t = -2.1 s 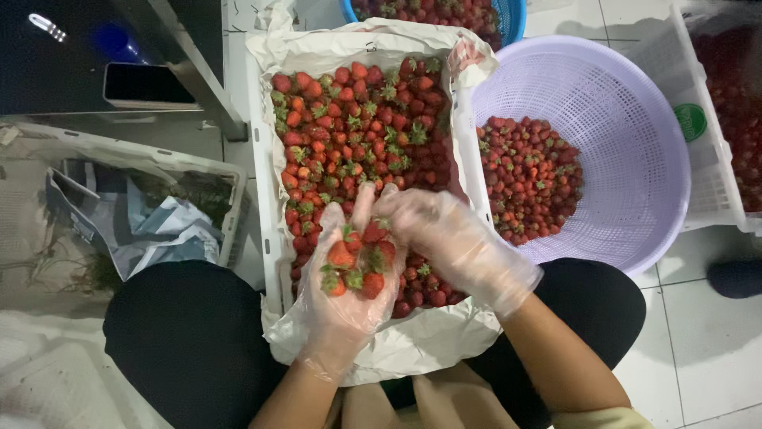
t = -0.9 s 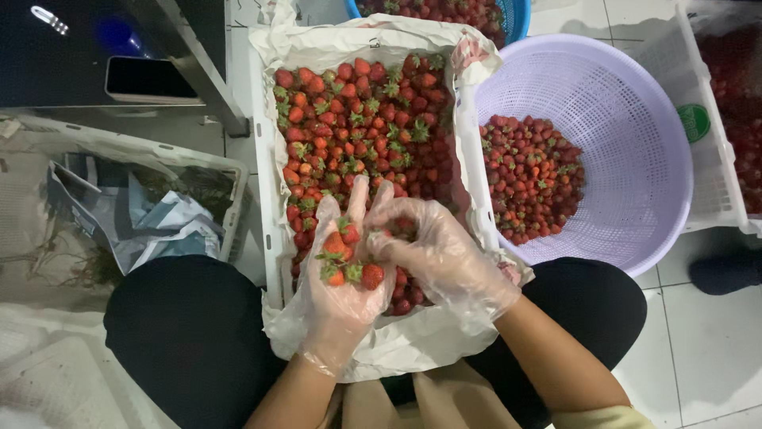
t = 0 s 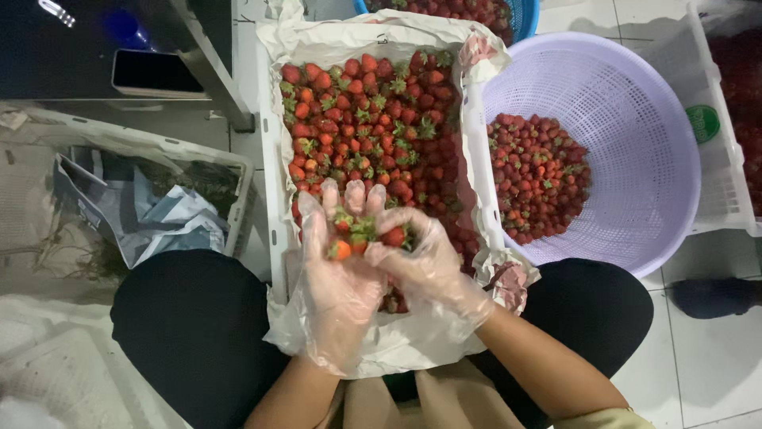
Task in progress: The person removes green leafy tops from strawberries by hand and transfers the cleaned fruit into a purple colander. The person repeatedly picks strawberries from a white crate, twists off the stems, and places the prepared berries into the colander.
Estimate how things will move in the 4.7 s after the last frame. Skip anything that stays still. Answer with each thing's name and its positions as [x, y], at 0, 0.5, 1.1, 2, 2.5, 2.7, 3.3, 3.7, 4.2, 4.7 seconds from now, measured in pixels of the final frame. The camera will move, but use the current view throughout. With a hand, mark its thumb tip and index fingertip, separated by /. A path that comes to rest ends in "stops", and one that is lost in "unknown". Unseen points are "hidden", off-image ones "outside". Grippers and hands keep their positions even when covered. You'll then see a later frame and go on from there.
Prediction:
small dark red strawberry: hidden hidden hidden hidden hidden hidden [366, 225] [349, 233] [348, 235] [352, 243]
large red strawberry with leafy top: hidden hidden hidden hidden hidden hidden hidden [408, 207] [403, 223] [384, 249]
left hand: [310, 215]/[333, 185] [318, 229]/[351, 182] [409, 238]/[399, 196] [207, 263]/[205, 190] [222, 234]/[250, 175] [227, 230]/[258, 174] [328, 211]/[343, 197] [332, 210]/[366, 183] [329, 206]/[373, 177] [332, 214]/[372, 180]
right hand: [370, 253]/[378, 230] [400, 211]/[374, 211] [407, 212]/[362, 213] [404, 182]/[392, 165] [374, 189]/[373, 187] [360, 222]/[366, 207] [369, 236]/[363, 219] [425, 202]/[407, 193] [424, 223]/[389, 205] [400, 269]/[364, 233]

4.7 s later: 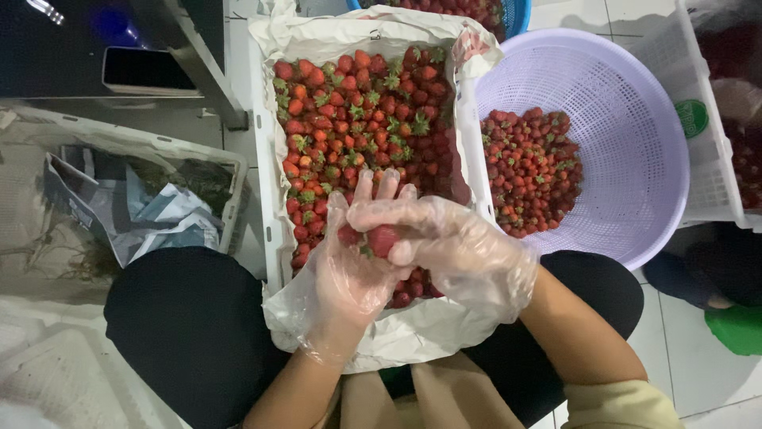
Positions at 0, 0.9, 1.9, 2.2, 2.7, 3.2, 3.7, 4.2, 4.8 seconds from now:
large red strawberry with leafy top: [381, 240] [355, 235] hidden hidden hidden hidden hidden hidden hidden
left hand: [329, 206]/[368, 172] [325, 204]/[338, 203] [320, 207]/[333, 191] [315, 207]/[332, 191] [314, 205]/[330, 187] [306, 200]/[324, 183] [303, 205]/[316, 188] [369, 200]/[355, 178] [331, 199]/[355, 168]
right hand: [397, 259]/[361, 224] [386, 134]/[407, 87] [366, 204]/[331, 163] [367, 189]/[329, 156] [361, 202]/[336, 171] [357, 205]/[345, 191] [374, 189]/[360, 179] [404, 204]/[383, 195] [389, 251]/[385, 216]

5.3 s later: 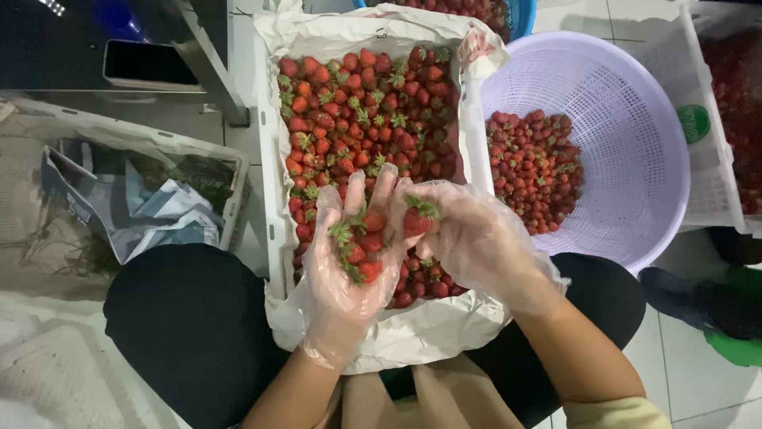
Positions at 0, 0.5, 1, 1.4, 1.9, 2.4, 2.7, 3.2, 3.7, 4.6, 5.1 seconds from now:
handful of strawberries: [360, 245] [371, 255] [366, 259] [369, 244] [373, 235] [367, 240] [366, 240] [419, 243] hidden hidden hidden
left hand: [330, 206]/[351, 179] [342, 202]/[376, 172] [337, 204]/[372, 169] [324, 205]/[364, 171] [319, 204]/[355, 188] [327, 208]/[358, 182] [337, 219]/[356, 186] [345, 299]/[336, 216] [243, 262]/[272, 189] [253, 245]/[290, 178] [247, 223]/[296, 179]
right hand: [448, 193]/[415, 197] [396, 239]/[390, 225] [397, 252]/[389, 231] [388, 257]/[383, 227] [385, 237]/[389, 222] [388, 236]/[392, 226] [416, 195]/[398, 212] [436, 203]/[419, 206] [428, 217]/[433, 184] [411, 281]/[428, 235] [411, 276]/[417, 226]

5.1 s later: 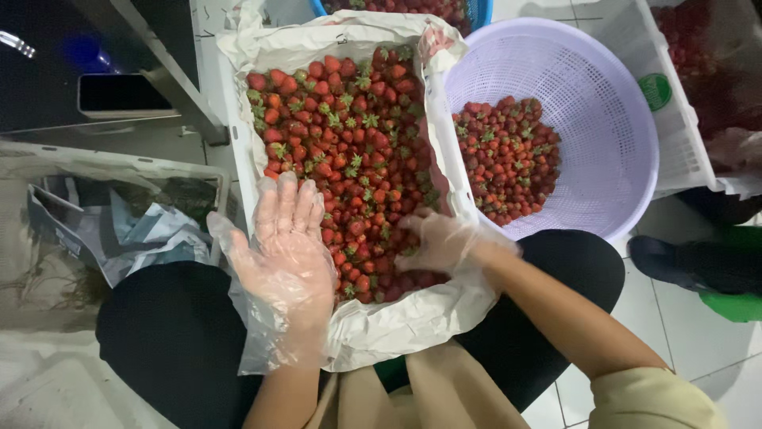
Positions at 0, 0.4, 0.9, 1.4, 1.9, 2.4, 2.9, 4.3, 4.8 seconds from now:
handful of strawberries: hidden hidden hidden hidden hidden [380, 253] [361, 232] [331, 238] [331, 238]
left hand: [229, 234]/[273, 187] [231, 229]/[267, 184] [229, 224]/[261, 184] [256, 210]/[280, 180] [272, 211]/[290, 186] [282, 209]/[298, 189] [324, 213]/[352, 192] [296, 222]/[314, 189] [293, 215]/[309, 192]
right hand: [399, 270]/[401, 221] [398, 277]/[399, 222] [383, 285]/[380, 232] [373, 299]/[370, 240] [377, 290]/[372, 246] [387, 277]/[378, 258] [342, 255]/[345, 223] [413, 213]/[393, 201] [344, 267]/[346, 231]

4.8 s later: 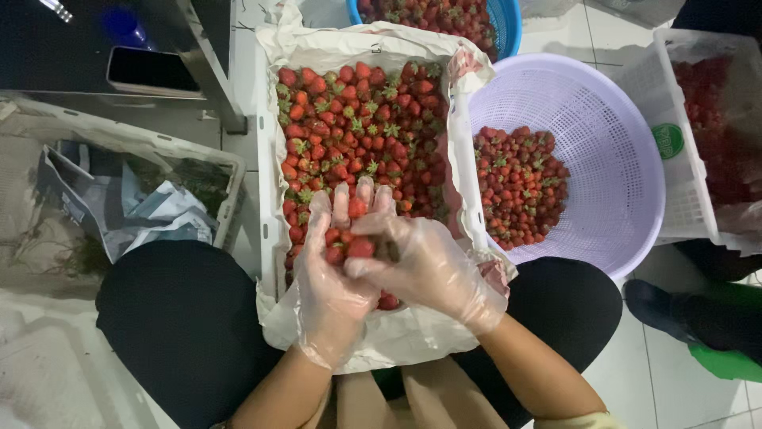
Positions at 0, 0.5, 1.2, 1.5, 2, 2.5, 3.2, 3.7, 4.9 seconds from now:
handful of strawberries: [351, 240] [358, 240] [387, 260] [386, 256] [376, 252] [374, 251] [372, 249] [387, 250] [405, 230]
left hand: [317, 212]/[335, 191] [326, 214]/[339, 191] [365, 216]/[384, 196] [358, 212]/[383, 187] [347, 204]/[386, 181] [337, 208]/[372, 182] [340, 210]/[361, 180] [382, 268]/[365, 192] [346, 218]/[355, 192]
right hand: [361, 270]/[367, 234] [461, 190]/[408, 201] [421, 221]/[416, 216] [432, 227]/[424, 221] [403, 228]/[403, 226] [391, 239]/[384, 227] [395, 235]/[380, 223] [390, 234]/[378, 232] [433, 182]/[400, 202]

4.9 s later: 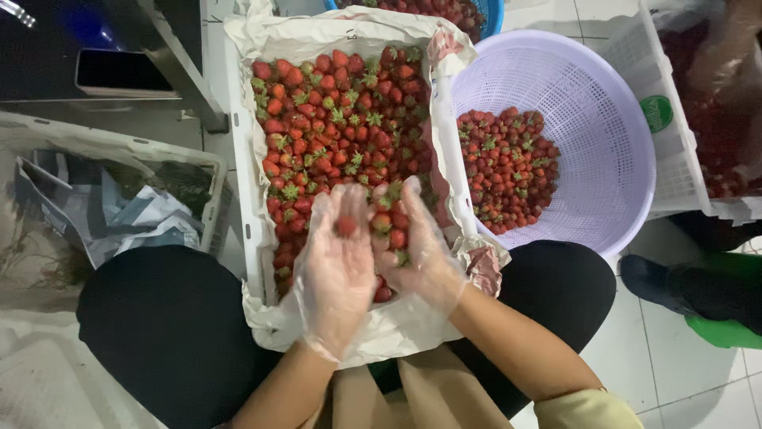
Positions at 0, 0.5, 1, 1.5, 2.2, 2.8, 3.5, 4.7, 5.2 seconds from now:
single red strawberry: [346, 225] [362, 215] [399, 206] [439, 196] hidden hidden hidden hidden hidden
left hand: [327, 215]/[336, 187] [330, 203]/[373, 179] [366, 240]/[386, 199] [325, 193]/[368, 173] [285, 193]/[312, 156] [237, 195]/[253, 148] [230, 196]/[242, 150] [231, 202]/[238, 163] [238, 199]/[246, 171]
right hand: [415, 172]/[383, 195] [594, 111]/[589, 114] [399, 214]/[392, 196] [459, 187]/[430, 179] [547, 115]/[572, 97] [336, 297]/[296, 276] [291, 302]/[284, 274] [305, 308]/[322, 283] [302, 299]/[309, 281]

